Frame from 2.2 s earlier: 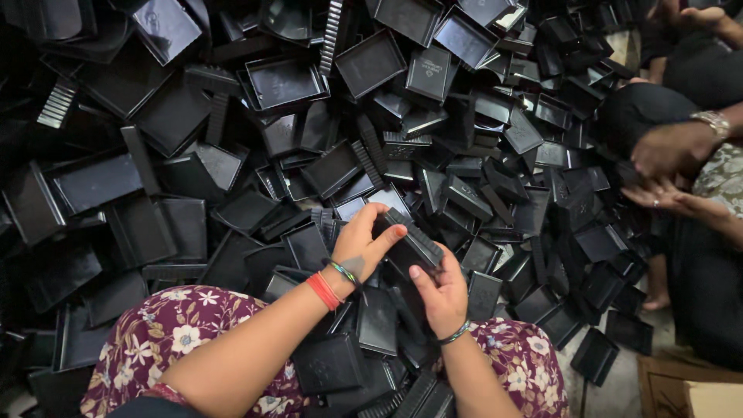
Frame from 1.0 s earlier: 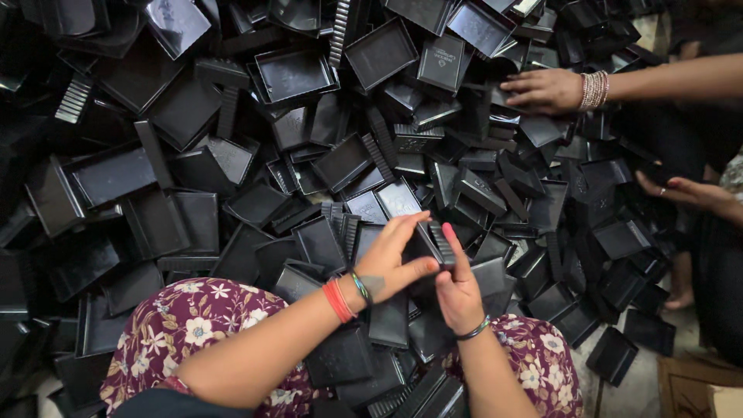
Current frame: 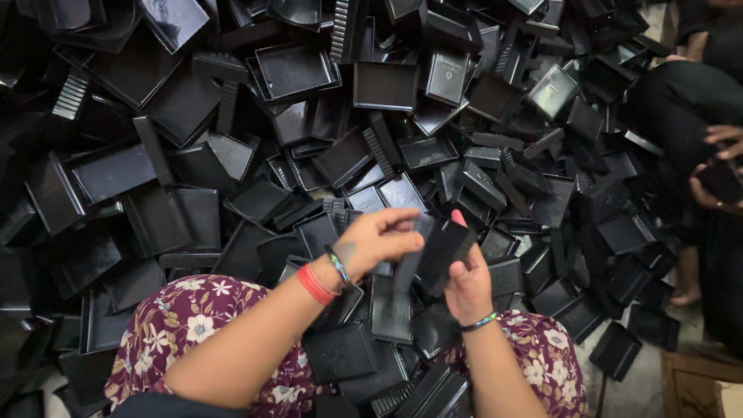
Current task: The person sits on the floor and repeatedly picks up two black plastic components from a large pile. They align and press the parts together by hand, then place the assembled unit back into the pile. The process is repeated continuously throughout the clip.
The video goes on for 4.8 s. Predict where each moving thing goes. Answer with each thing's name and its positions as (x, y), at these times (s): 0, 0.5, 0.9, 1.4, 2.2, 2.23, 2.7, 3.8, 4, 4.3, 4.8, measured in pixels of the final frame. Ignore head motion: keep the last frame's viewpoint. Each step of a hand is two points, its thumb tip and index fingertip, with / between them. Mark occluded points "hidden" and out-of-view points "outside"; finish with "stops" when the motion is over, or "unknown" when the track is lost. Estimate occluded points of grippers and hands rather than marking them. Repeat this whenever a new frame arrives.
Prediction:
black ribbed plastic case half: (446, 253) (421, 249) (360, 353) (360, 353) hidden hidden hidden hidden hidden hidden hidden
black plastic case half: hidden hidden hidden (395, 212) (398, 199) (400, 205) (411, 213) (400, 205) (401, 210) (334, 332) (334, 332)
black plastic case half: hidden hidden hidden hidden (479, 178) (477, 179) (426, 210) (404, 198) (405, 200) hidden hidden
left hand: (415, 242)/(417, 212) (429, 249)/(409, 209) (419, 288)/(420, 288) (413, 227)/(398, 181) (405, 217)/(399, 178) (408, 219)/(399, 177) (419, 217)/(399, 170) (383, 190)/(374, 181) (381, 185)/(381, 184) (400, 249)/(405, 240) (408, 210)/(388, 166)
right hand: (459, 268)/(453, 218) (407, 282)/(427, 241) (513, 235)/(498, 227) (433, 240)/(438, 231) (459, 201)/(483, 183) (459, 201)/(481, 179) (433, 224)/(432, 195) (413, 233)/(424, 204) (436, 227)/(431, 206) (481, 208)/(487, 199) (399, 239)/(399, 232)

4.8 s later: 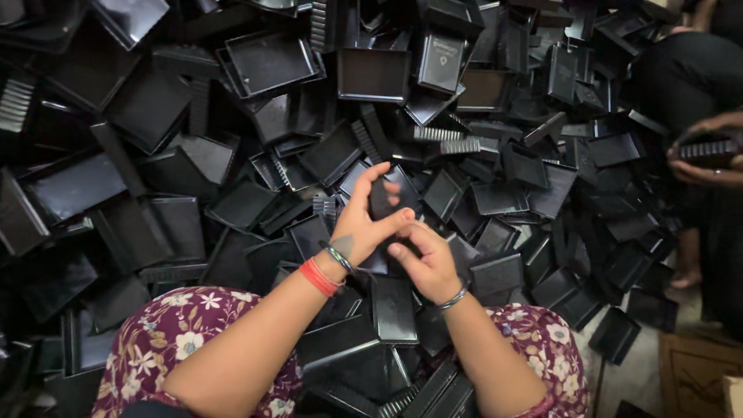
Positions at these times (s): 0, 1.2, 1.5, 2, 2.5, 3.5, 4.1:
black ribbed plastic case half: (381, 203) (364, 261) (393, 235) (400, 216) (423, 211) (349, 326) (349, 326)
black plastic case half: (403, 253) (441, 229) (410, 235) (415, 219) (420, 219) hidden hidden
left hand: (407, 213)/(384, 166) (383, 242)/(385, 218) (396, 235)/(399, 211) (414, 244)/(408, 181) (402, 213)/(396, 192) (395, 196)/(392, 179) (372, 178)/(371, 158)
right hand: (398, 244)/(398, 235) (431, 223)/(454, 201) (397, 246)/(417, 193) (421, 245)/(419, 211) (430, 232)/(435, 204) (425, 223)/(416, 217) (511, 102)/(533, 99)

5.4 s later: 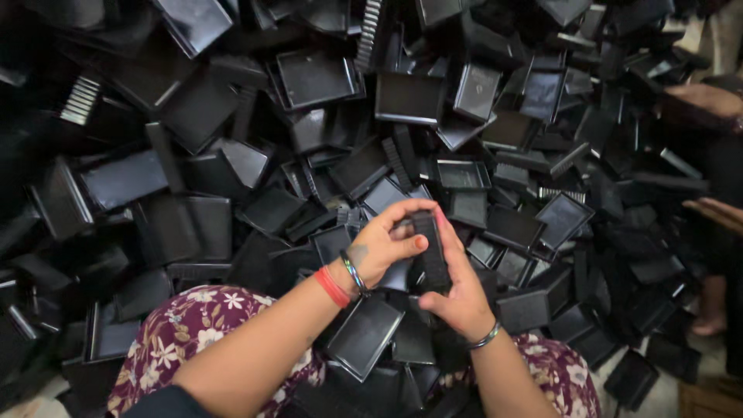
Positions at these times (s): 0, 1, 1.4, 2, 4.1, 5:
black plastic case half: hidden (468, 80) (466, 251) (470, 385) (348, 416) hidden
left hand: (426, 237)/(428, 202) (413, 215)/(405, 192) (446, 301)/(442, 218) outside/(445, 327) outside (363, 330)/(358, 313)
right hand: (418, 278)/(445, 221) (462, 84)/(484, 64) (472, 230)/(454, 210) (494, 406)/(501, 364) outside/(432, 397) (431, 390)/(421, 319)

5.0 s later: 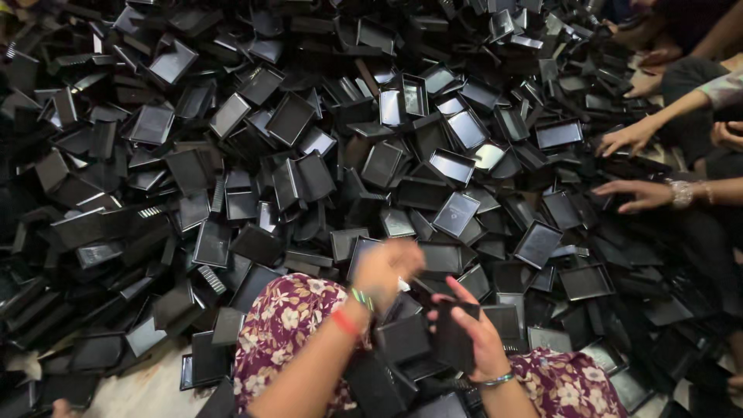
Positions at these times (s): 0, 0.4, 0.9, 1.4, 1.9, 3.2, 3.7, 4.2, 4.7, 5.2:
black plastic case half: (455, 334) (483, 336) (481, 325) (479, 317) (488, 323) (484, 322) (498, 360) outside stops
black ribbed plastic case half: hidden hidden (424, 273) (475, 317) (482, 325) (481, 325) (498, 368) hidden hidden hidden
black plastic case half: hidden hidden hidden hidden hidden hidden hidden (414, 264) (492, 312) (465, 312)
black ribbed plastic case half: hidden hidden hidden hidden hidden hidden hidden hidden (417, 225) (461, 307)
left hand: (412, 263)/(408, 257) (395, 246)/(397, 237) (428, 301)/(431, 251) (497, 346)/(478, 282) (488, 335)/(479, 279) (493, 334)/(470, 287) (496, 383)/(485, 350) (408, 259)/(399, 259) (405, 233)/(417, 229) (475, 341)/(467, 273)
right hand: (457, 309)/(450, 279) (498, 329)/(477, 307) (506, 315)/(485, 304) (491, 331)/(485, 301) (503, 325)/(492, 301) (527, 350)/(491, 312) (548, 318)/(513, 338) (485, 320)/(483, 304) (525, 306)/(489, 291) (476, 338)/(474, 303)

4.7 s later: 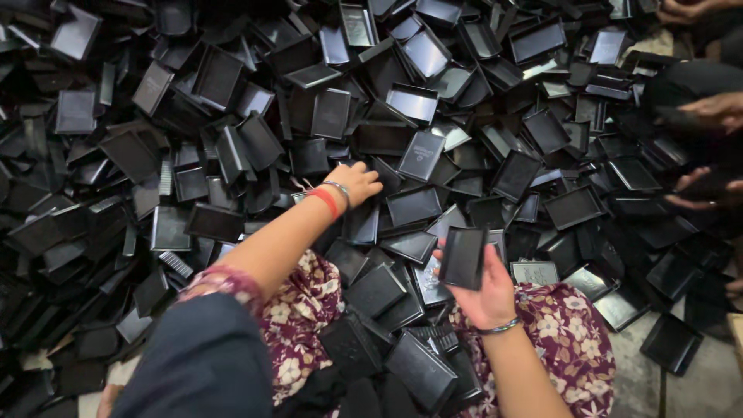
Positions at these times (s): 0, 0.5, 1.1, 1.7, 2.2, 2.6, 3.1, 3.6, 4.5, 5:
black plastic case half: (463, 257) (430, 262) (480, 312) (451, 393) (453, 415) hidden hidden hidden hidden hidden
black ribbed plastic case half: (381, 176) (418, 260) (472, 317) hidden hidden hidden hidden hidden hidden hidden
black ribbed plastic case half: hidden hidden hidden (406, 248) (417, 248) (434, 296) (416, 324) stops
black plastic case half: hidden hidden (473, 262) (473, 262) (464, 261) (467, 257) (471, 252) (455, 240) (428, 220) (428, 221)
black ribbed plastic case half: hidden hidden hidden hidden hidden hidden hidden (333, 160) (412, 233) (424, 234)
left hand: (369, 187)/(382, 180) (433, 292)/(422, 224) (466, 352)/(459, 301) (422, 355)/(428, 331) (409, 258)/(425, 220) (413, 278)/(415, 244) (351, 161)/(344, 156) (350, 167)/(352, 167) (405, 230)/(412, 213) (422, 255)/(427, 197)
right hand: (490, 248)/(455, 237) (435, 289)/(432, 253) (538, 271)/(500, 270) (560, 252)/(526, 255) (467, 262)/(485, 240) (444, 255)/(452, 235) (429, 258)/(431, 242) (451, 241)/(443, 228) (440, 250)/(437, 222) (438, 246)/(436, 223)

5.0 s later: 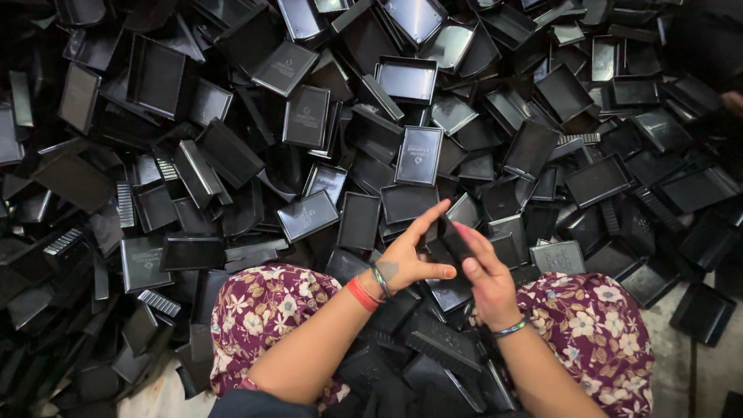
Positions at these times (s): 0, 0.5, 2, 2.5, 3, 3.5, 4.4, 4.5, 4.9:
black plastic case half: (456, 244) (457, 262) hidden hidden hidden hidden hidden hidden hidden
black ribbed plastic case half: (447, 247) (455, 268) hidden hidden hidden hidden hidden hidden hidden
black plastic case half: hidden hidden (492, 232) (483, 241) (478, 252) (473, 255) (473, 280) (468, 283) (514, 298)
black ribbed plastic case half: hidden hidden hidden hidden hidden (410, 202) (459, 281) (455, 282) (506, 299)
left hand: (450, 277)/(445, 202) (455, 227)/(435, 224) (188, 166)/(134, 166) (216, 172)/(211, 169) (366, 238)/(372, 230) (414, 227)/(415, 175) (479, 314)/(459, 242) (480, 303)/(453, 242) (424, 268)/(420, 246)
right hand: (466, 261)/(459, 231) (469, 258)/(473, 233) (487, 227)/(499, 198) (485, 232)/(483, 209) (488, 245)/(474, 232) (491, 262)/(477, 235) (489, 299)/(474, 263) (494, 309)/(472, 267) (535, 256)/(508, 267)

